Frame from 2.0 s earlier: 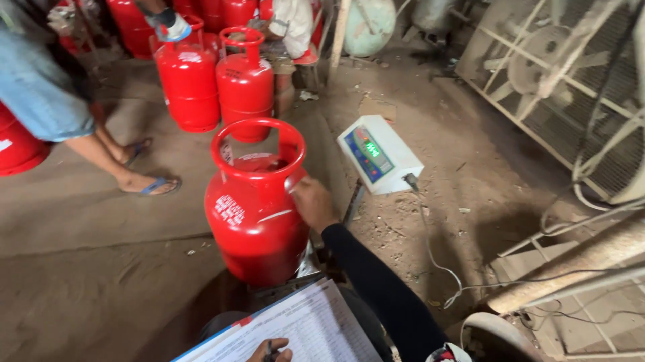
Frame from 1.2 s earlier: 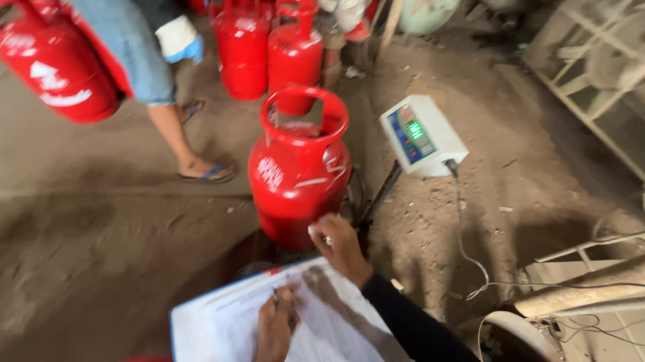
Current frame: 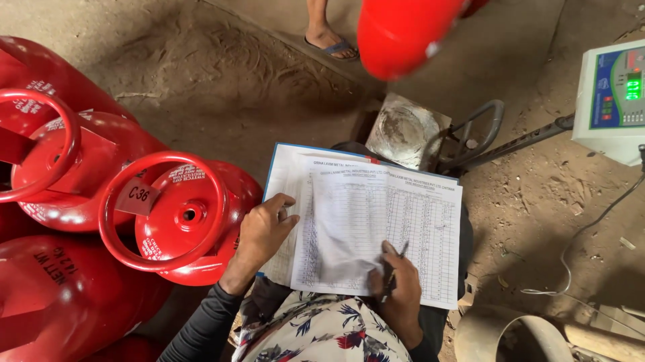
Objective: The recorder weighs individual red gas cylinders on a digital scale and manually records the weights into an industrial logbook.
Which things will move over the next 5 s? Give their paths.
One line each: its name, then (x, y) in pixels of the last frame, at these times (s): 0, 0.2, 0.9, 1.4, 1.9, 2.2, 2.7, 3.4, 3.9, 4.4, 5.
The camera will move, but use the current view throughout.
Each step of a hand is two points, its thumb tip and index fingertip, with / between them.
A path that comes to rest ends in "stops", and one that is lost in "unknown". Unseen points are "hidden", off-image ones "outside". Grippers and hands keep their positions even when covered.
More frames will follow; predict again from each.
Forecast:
blue-covered logbook: (361, 223) (363, 223) (361, 224) (358, 233) (353, 231) (363, 230) (363, 234) (356, 238) (361, 232) (368, 241) (373, 234)
black pen: (395, 269) (395, 269) (393, 267) (480, 292) (483, 316) (484, 317) (482, 320) (477, 317) (473, 308) (473, 322) (476, 321)
left hand: (296, 218)/(290, 203) (296, 219)/(291, 204) (299, 222)/(287, 210) (404, 298)/(414, 266) (396, 287)/(401, 258) (357, 236)/(356, 210) (315, 217)/(311, 178) (313, 220)/(302, 174) (312, 212)/(302, 166) (307, 212)/(306, 199) (414, 333)/(434, 289)
right hand: (368, 274)/(381, 260) (377, 272)/(390, 252) (372, 271)/(386, 251) (456, 286)/(447, 265) (467, 303)/(465, 285) (467, 301)/(468, 283) (466, 303)/(465, 287) (461, 299)/(457, 282) (458, 293)/(457, 278) (456, 303)/(455, 290) (463, 295)/(458, 284)

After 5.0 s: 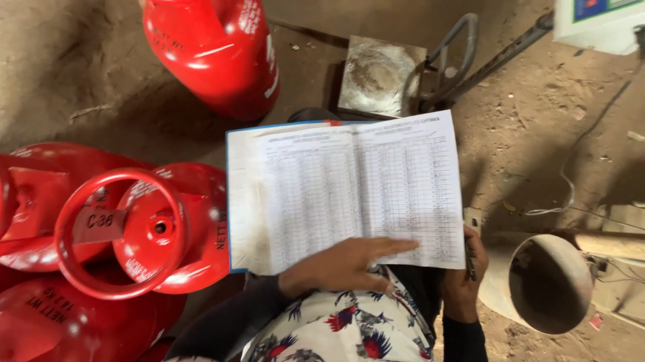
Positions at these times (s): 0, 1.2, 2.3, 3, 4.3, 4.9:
blue-covered logbook: (346, 196) (333, 200) (341, 200) (374, 173) stops
black pen: (470, 259) (472, 254) (406, 190) (395, 204) (325, 167) (341, 175)
small white chalk piece: hidden hidden hidden hidden (436, 128) (472, 5)
red gas cylinder: (217, 52) (217, 52) (426, 15) outside outside outside
left hand: (398, 289)/(417, 239) (316, 189)/(320, 186) outside outside (343, 160)/(344, 162) (359, 169)/(356, 169)
right hand: (453, 236)/(448, 225) (450, 238)/(451, 223) (398, 181)/(396, 189) (391, 194)/(390, 206) (431, 134)/(436, 127) (469, 10)/(472, 10)

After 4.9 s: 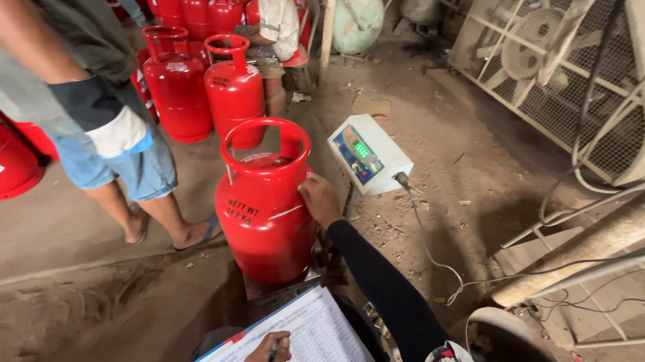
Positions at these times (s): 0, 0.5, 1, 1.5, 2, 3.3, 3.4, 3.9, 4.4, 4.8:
blue-covered logbook: (297, 337) (297, 337) (297, 337) (297, 337) (297, 337) outside outside outside outside outside
black pen: (274, 350) (279, 345) (274, 358) outside outside outside outside outside outside outside
small white chalk piece: (302, 185) (315, 191) (302, 239) (285, 303) outside hidden hidden hidden hidden hidden
left hand: (288, 334)/(286, 334) (292, 333)/(293, 333) (256, 343)/(285, 324) (258, 357)/(273, 358) outside outside outside outside outside outside
right hand: (302, 188)/(304, 187) (316, 193)/(318, 193) outside outside outside/(387, 351) outside outside outside outside outside

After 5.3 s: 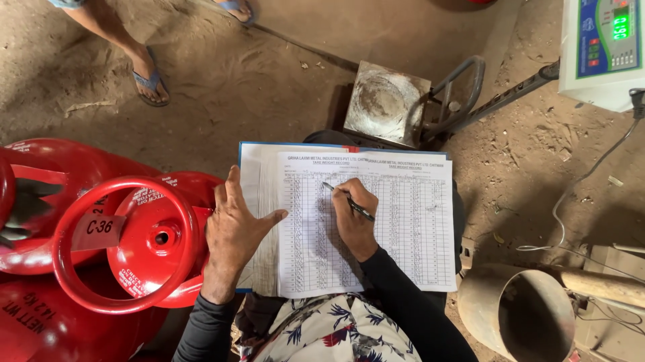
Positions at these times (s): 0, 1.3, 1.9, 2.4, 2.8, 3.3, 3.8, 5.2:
blue-covered logbook: (346, 219) (381, 221) stops
black pen: (350, 201) (334, 194) (382, 125) (426, 62) (465, 8) outside (361, 180) (371, 192)
red gas cylinder: (55, 201) (55, 201) (397, 63) (454, 57) (467, 54) (500, 71) (588, 31) (588, 31)
left hand: (285, 215)/(230, 167) (356, 192)/(364, 203) (371, 27)/outside outside (474, 17)/outside outside (376, 176)/(384, 184) (390, 191)/(386, 195)
right hand: (338, 190)/(337, 195) (421, 202)/(423, 195) (422, 201)/(419, 197) (421, 201)/(417, 197) (419, 201)/(415, 199) (423, 202)/(420, 197) (427, 206)/(426, 192) (474, 66)/(476, 64)

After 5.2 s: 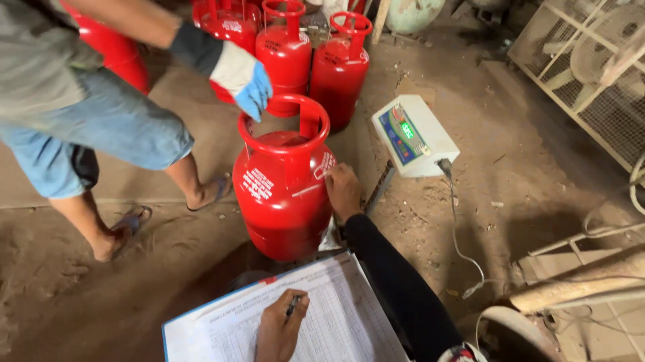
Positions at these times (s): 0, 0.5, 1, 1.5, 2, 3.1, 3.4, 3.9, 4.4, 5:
black pen: (291, 307) (258, 298) (332, 325) (381, 297) (382, 297) (395, 293) (322, 333) (272, 306) (277, 313) (282, 319)
small white chalk piece: (326, 175) (327, 234) (296, 328) (284, 319) (284, 319) (279, 318) (303, 306) (340, 287) (373, 270) (369, 283)
left hand: (306, 298)/(307, 302) (269, 287)/(283, 279) (288, 306)/(305, 307) (304, 307)/(302, 303) (306, 308)/(303, 304) (298, 305)/(300, 302) (318, 313)/(326, 306) (284, 298)/(295, 292) (295, 300)/(299, 304) (297, 305)/(303, 316)
right hand: (327, 176)/(327, 174) (323, 245)/(328, 250) (329, 332)/(329, 329) (371, 289)/(370, 294) (370, 288)/(369, 295) (381, 281)/(378, 284) (324, 330)/(325, 316) (349, 308)/(348, 295) (375, 268)/(370, 266) (368, 284)/(366, 279)

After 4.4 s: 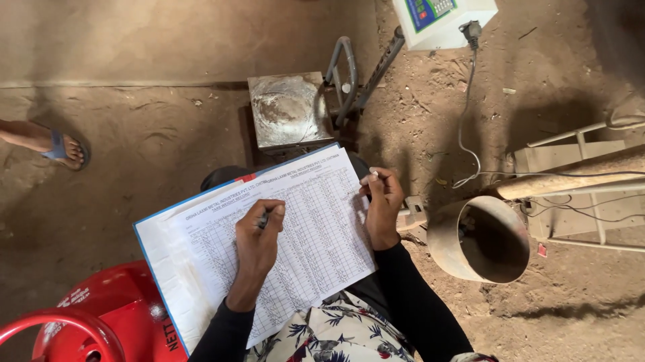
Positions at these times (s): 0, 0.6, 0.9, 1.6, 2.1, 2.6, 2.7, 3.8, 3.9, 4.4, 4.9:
black pen: (263, 219) (268, 225) (271, 225) (269, 220) (244, 210) (238, 64) (248, 29) outside outside (261, 158) outside
small white chalk piece: (371, 178) (364, 190) (366, 190) (364, 183) (377, 183) (365, 185) (366, 185) (360, 185) (358, 187) (357, 190) (354, 190)
red gas cylinder: hidden hidden hidden outside outside (276, 77) (287, 71) (298, 74) (297, 70) (297, 70) (297, 65)
left hand: (282, 207)/(286, 211) (285, 213)/(291, 222) (289, 214)/(294, 221) (287, 211)/(290, 214) (261, 193)/(277, 199) (248, 53)/(229, 16) (261, 26)/outside outside outside (273, 145)/(290, 154) outside
right hand: (372, 176)/(367, 173) (363, 191)/(361, 185) (365, 191)/(361, 186) (363, 190)/(360, 184) (373, 187)/(369, 179) (363, 189)/(359, 184) (364, 189)/(360, 184) (358, 188)/(356, 180) (357, 189)/(355, 181) (357, 188)/(350, 184) (354, 191)/(350, 184)

